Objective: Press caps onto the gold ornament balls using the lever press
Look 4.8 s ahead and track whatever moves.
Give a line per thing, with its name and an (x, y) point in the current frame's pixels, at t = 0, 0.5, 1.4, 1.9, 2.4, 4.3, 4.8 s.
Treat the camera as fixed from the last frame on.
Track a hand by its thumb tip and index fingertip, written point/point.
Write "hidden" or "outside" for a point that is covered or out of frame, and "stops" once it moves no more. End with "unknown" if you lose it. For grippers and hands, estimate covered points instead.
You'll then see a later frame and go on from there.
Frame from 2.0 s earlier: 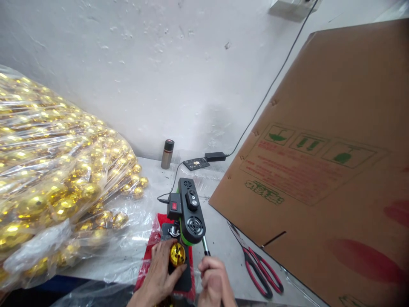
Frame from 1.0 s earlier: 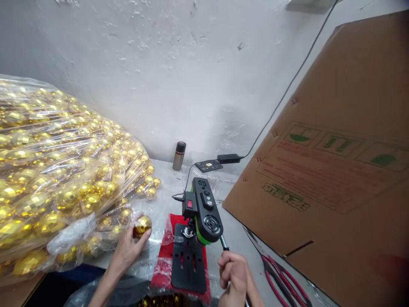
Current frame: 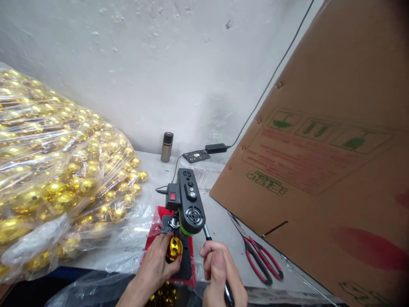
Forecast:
black-handled metal press lever: (214, 254) (210, 255) (208, 254) (207, 252) (204, 252) (211, 248) (219, 257)
gold ornament ball: hidden hidden hidden hidden hidden (136, 227) (167, 239)
left hand: (174, 255)/(175, 235) (176, 253)/(176, 239) (177, 253)/(177, 239) (177, 253)/(177, 238) (177, 253)/(177, 239) (137, 229)/(134, 223) (165, 237)/(162, 228)
right hand: (216, 251)/(198, 274) (212, 259)/(194, 280) (209, 265)/(192, 279) (211, 267)/(193, 279) (207, 274)/(190, 278) (212, 252)/(201, 274) (216, 241)/(202, 267)

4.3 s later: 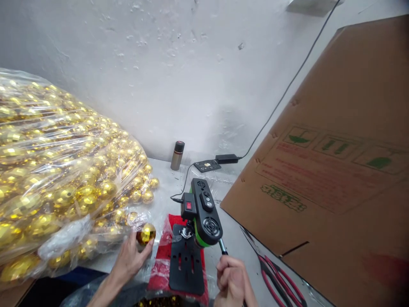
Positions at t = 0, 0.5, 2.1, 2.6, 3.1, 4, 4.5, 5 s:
black-handled metal press lever: (228, 262) (239, 272) (234, 267) (228, 266) (224, 265) (223, 265) (223, 265) (218, 267)
gold ornament ball: (146, 234) (177, 249) (187, 257) stops
left hand: (148, 236)/(144, 229) (176, 247)/(172, 237) (188, 265)/(187, 246) (187, 267)/(187, 248) (187, 267)/(187, 249) (187, 267)/(187, 248) (187, 266)/(187, 245) (187, 264)/(187, 243)
right hand: (230, 266)/(217, 290) (235, 254)/(221, 281) (237, 262)/(217, 282) unknown

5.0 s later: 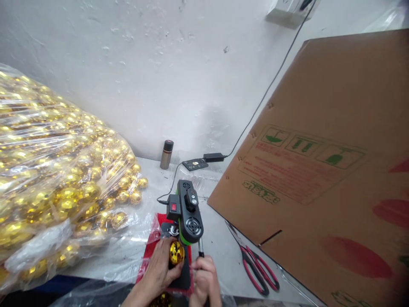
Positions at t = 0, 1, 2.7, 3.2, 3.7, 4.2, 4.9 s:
black-handled metal press lever: (202, 259) (209, 254) hidden hidden (207, 263) (207, 261) (211, 270)
left hand: (175, 260)/(175, 240) (130, 221)/(133, 218) (177, 265)/(175, 245) (176, 265)/(175, 246) (176, 265)/(174, 246) (175, 264)/(175, 244) (174, 260)/(172, 242)
right hand: (201, 273)/(190, 282) (208, 260)/(195, 277) unknown

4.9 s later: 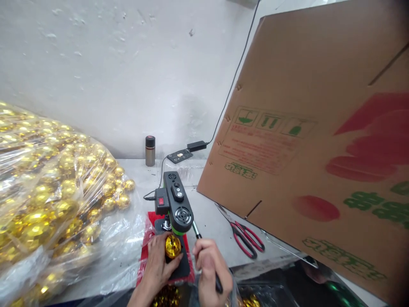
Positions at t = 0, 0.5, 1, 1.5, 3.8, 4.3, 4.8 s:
black-handled metal press lever: (206, 254) (204, 249) (203, 244) (208, 251) (205, 241) stops
clear plastic bag of gold balls: (54, 203) (54, 203) (54, 203) (54, 203) (54, 203) outside outside
gold ornament ball: hidden hidden (133, 228) (168, 246) hidden hidden hidden

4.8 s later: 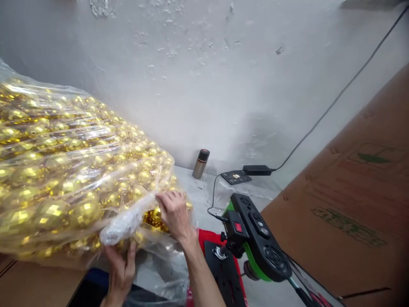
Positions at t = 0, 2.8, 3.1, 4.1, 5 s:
black-handled metal press lever: (305, 297) (305, 297) (305, 297) outside outside
clear plastic bag of gold balls: (80, 175) (127, 186) stops
gold ornament ball: hidden (255, 298) (253, 296) (242, 286) (241, 290)
left hand: (133, 245)/(108, 235) (216, 285)/(206, 259) (214, 284)/(211, 265) (218, 292)/(216, 269) (221, 290)/(218, 265)

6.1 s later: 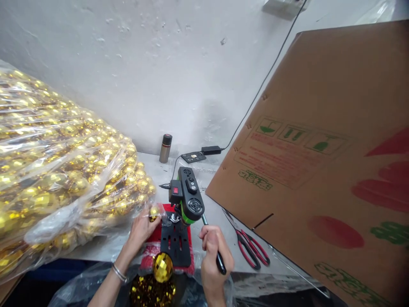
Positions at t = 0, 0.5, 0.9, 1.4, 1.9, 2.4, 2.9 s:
gold ornament ball: (154, 214) (160, 233) (173, 234) (174, 238) (177, 240) stops
left hand: (157, 214)/(152, 207) (161, 230)/(158, 224) (173, 238)/(168, 224) (174, 246)/(172, 228) (179, 247)/(176, 233) stops
right hand: (209, 230)/(198, 244) (210, 226)/(201, 245) (211, 222)/(203, 241) (211, 226)/(201, 243) (212, 236)/(200, 253) (210, 245)/(196, 259) (209, 250)/(194, 259)

